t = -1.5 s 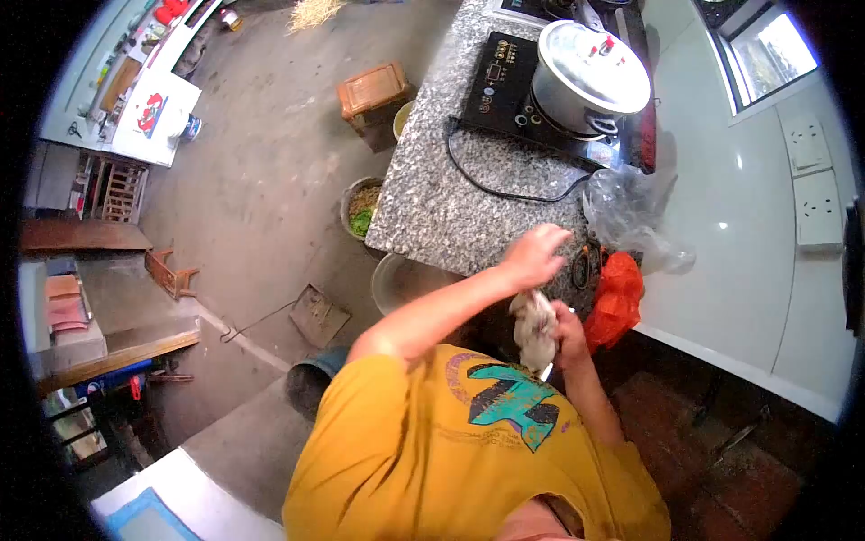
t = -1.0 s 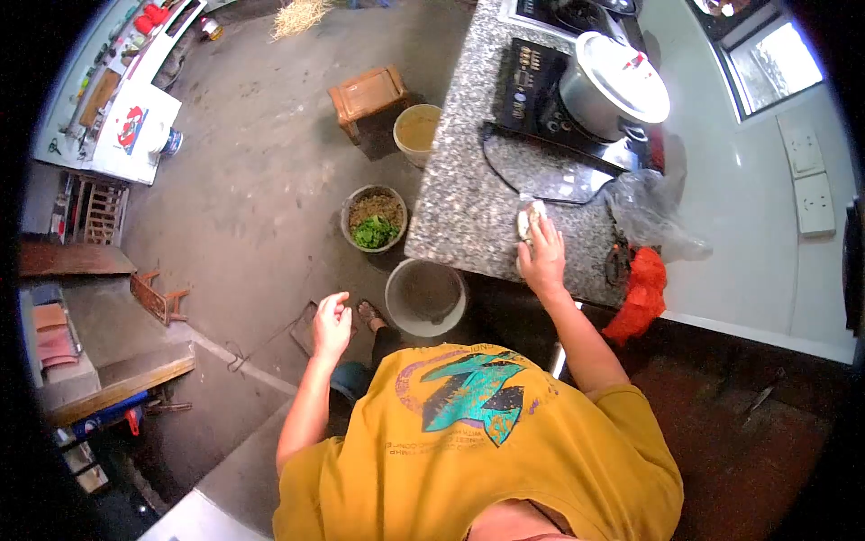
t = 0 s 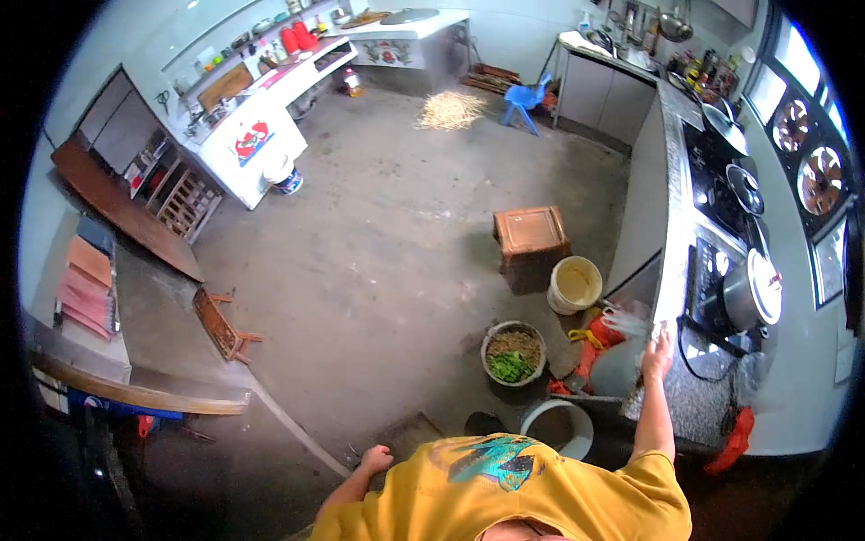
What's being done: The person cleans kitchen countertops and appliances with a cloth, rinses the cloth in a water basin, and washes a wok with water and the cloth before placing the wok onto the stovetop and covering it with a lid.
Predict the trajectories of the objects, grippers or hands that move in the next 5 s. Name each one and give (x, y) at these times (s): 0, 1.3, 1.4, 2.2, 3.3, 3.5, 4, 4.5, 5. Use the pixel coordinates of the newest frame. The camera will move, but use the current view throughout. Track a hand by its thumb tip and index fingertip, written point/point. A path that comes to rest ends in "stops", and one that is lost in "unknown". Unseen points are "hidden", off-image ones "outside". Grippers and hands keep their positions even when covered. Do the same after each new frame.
beige cleaning cloth: (658, 333) (404, 158) (391, 141) (331, 62) (274, 81) stops
left hand: (391, 458)/(388, 451) (301, 214)/(301, 219) (297, 195)/(298, 197) (283, 158)/(282, 162) (275, 72)/(274, 73) (277, 70)/(276, 71) (276, 83)/(276, 85) stops
right hand: (653, 342)/(661, 331) (410, 154)/(407, 160) (415, 150)/(412, 157) (332, 59)/(330, 64) (279, 75)/(280, 76) (280, 88)/(280, 90) (285, 89)/(284, 92) (268, 72)/(266, 74) (278, 78)/(275, 80)

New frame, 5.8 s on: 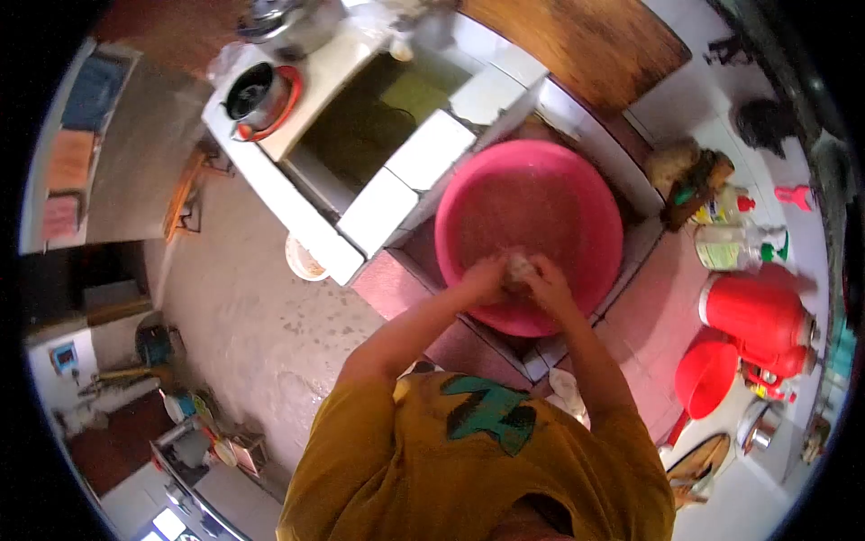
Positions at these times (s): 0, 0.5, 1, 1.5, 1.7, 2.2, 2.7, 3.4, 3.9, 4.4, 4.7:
beige cleaning cloth: (518, 269) (566, 269) (552, 273) (569, 272) (574, 249) (514, 270) (292, 417) (227, 490) (218, 509) (216, 522) (214, 525)
left hand: (508, 287)/(511, 261) (555, 280)/(563, 255) (553, 250)/(567, 254) (587, 299)/(589, 285) (577, 270)/(569, 237) (513, 271)/(506, 251) (287, 435)/(295, 414) (228, 503)/(223, 497) (219, 516)/(217, 512) (219, 532)/(216, 530) (217, 534)/(214, 531)
right hand: (528, 272)/(522, 263) (574, 259)/(555, 244) (570, 237)/(565, 225) (574, 228)/(566, 208) (584, 215)/(579, 206) (510, 266)/(512, 246) (285, 409)/(289, 406) (220, 475)/(222, 473) (224, 507)/(224, 506) (212, 515)/(213, 515) (205, 514)/(205, 514)

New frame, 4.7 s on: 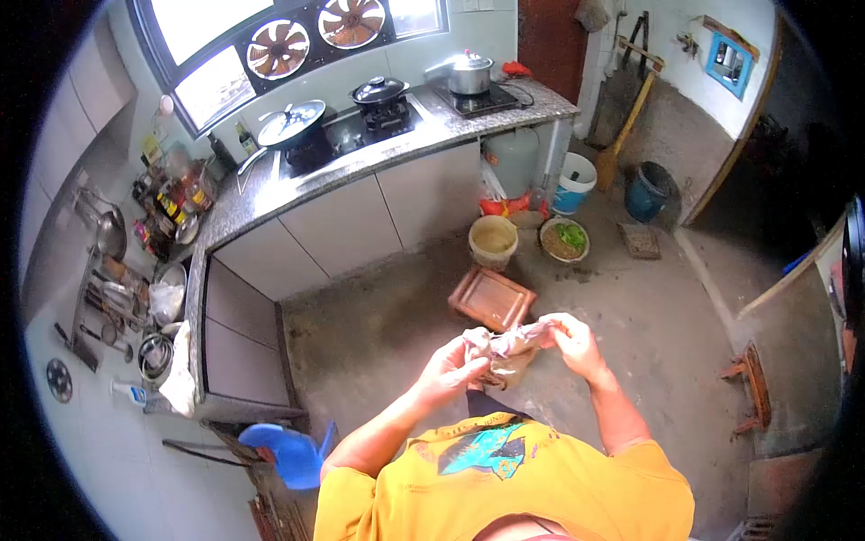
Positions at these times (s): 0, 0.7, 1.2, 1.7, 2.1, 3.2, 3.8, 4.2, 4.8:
beige cleaning cloth: (506, 349) (393, 157) (394, 138) (444, 99) (423, 115) (437, 115) stops
left hand: (484, 362)/(490, 336) (369, 152)/(373, 148) (389, 136)/(397, 139) (387, 120)/(392, 117) (381, 134)/(381, 135) (432, 69)/(435, 82) (434, 75)/(429, 78) (432, 82)/(426, 76) (432, 82)/(426, 75)
right hand: (550, 334)/(543, 322) (421, 169)/(425, 165) (396, 144)/(394, 149) (435, 95)/(439, 91) (417, 108)/(421, 102) (438, 119)/(438, 116) stops

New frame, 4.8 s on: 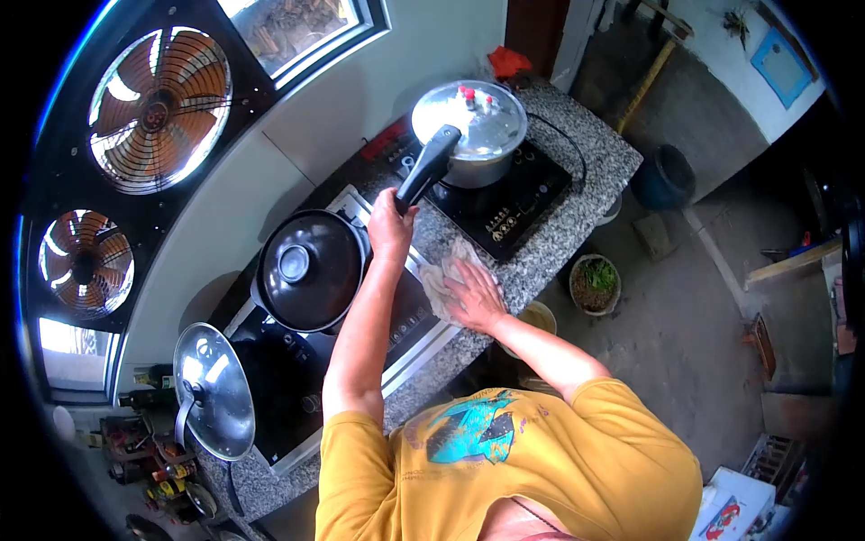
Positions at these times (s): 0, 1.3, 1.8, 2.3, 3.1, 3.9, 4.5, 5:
beige cleaning cloth: (449, 279) (448, 257) (559, 216) (495, 290) (344, 198) (357, 395) (285, 438) (264, 452)
left hand: (415, 209)/(394, 193) (416, 393)/(408, 373) (440, 372)/(441, 349) (435, 378)/(432, 360) (424, 420)/(416, 404) (405, 451)/(395, 437) (382, 531)/(371, 524) outside/(377, 537)
right hand: (456, 300)/(450, 284) (461, 251)/(451, 238) (554, 238)/(551, 232) (499, 309)/(493, 295) (349, 216)/(341, 204) (379, 410)/(360, 412) (292, 452)/(278, 446) (256, 473)/(250, 468)

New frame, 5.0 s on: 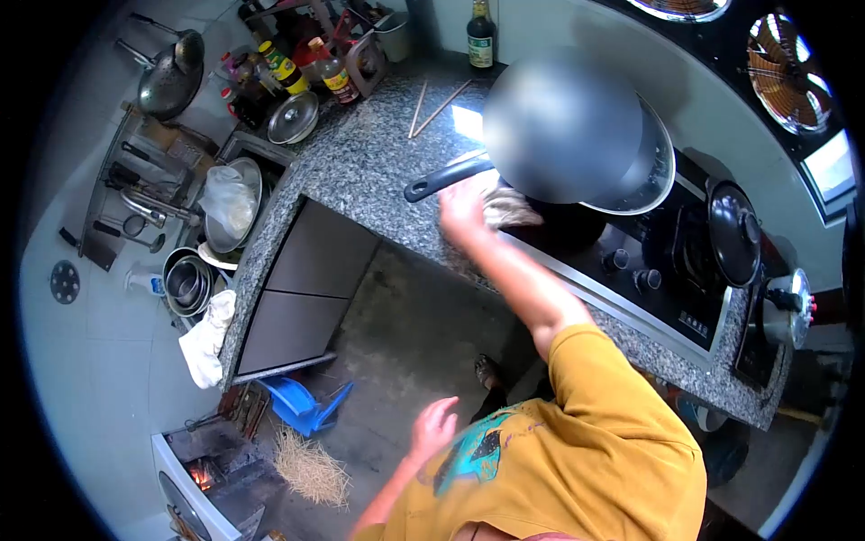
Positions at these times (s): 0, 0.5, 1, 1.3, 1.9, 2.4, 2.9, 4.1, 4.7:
beige cleaning cloth: (497, 206) (598, 311) (570, 267) (465, 210) (350, 138) (406, 192) (469, 242) (663, 126) (605, 72)
left hand: (459, 418)/(457, 400) (487, 402)/(493, 385) (487, 358)/(494, 339) (441, 342)/(443, 322) (305, 318)/(308, 302) (297, 290)/(303, 275) (373, 191)/(384, 170) (592, 107)/(580, 91) (596, 108)/(578, 93)
right hand: (450, 197)/(449, 186) (590, 346)/(580, 329) (570, 296)/(573, 269) (460, 240)/(455, 213) (331, 159)/(343, 137) (397, 223)/(405, 201) (480, 261)/(483, 245) (647, 154)/(648, 137) (616, 85)/(609, 76)

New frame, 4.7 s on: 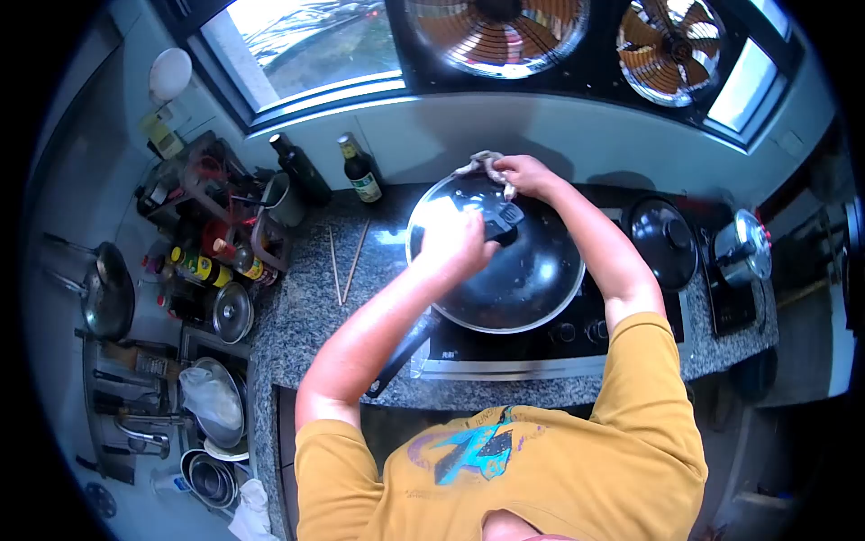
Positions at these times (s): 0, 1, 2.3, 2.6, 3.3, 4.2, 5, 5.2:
beige cleaning cloth: (487, 168) (494, 319) (484, 180) (442, 280) (448, 201) (409, 275) (539, 257) (542, 277)
glass wok lid with black handle: (496, 250) (497, 249) (496, 251) (496, 247) (491, 249) (432, 268) (496, 263) (507, 265)
left hand: (490, 245)/(469, 233) (503, 239)/(474, 230) (473, 176)/(473, 169) (432, 292)/(454, 278) (465, 230)/(470, 208) (469, 286)/(458, 273) (474, 275)/(471, 249) (473, 274)/(472, 248)
right hand: (502, 177)/(492, 168) (506, 308)/(500, 299) (499, 233)/(486, 219) (494, 228)/(490, 216) (492, 211)/(482, 203) (451, 330)/(448, 296) (536, 262)/(544, 241) (522, 309)/(534, 278)

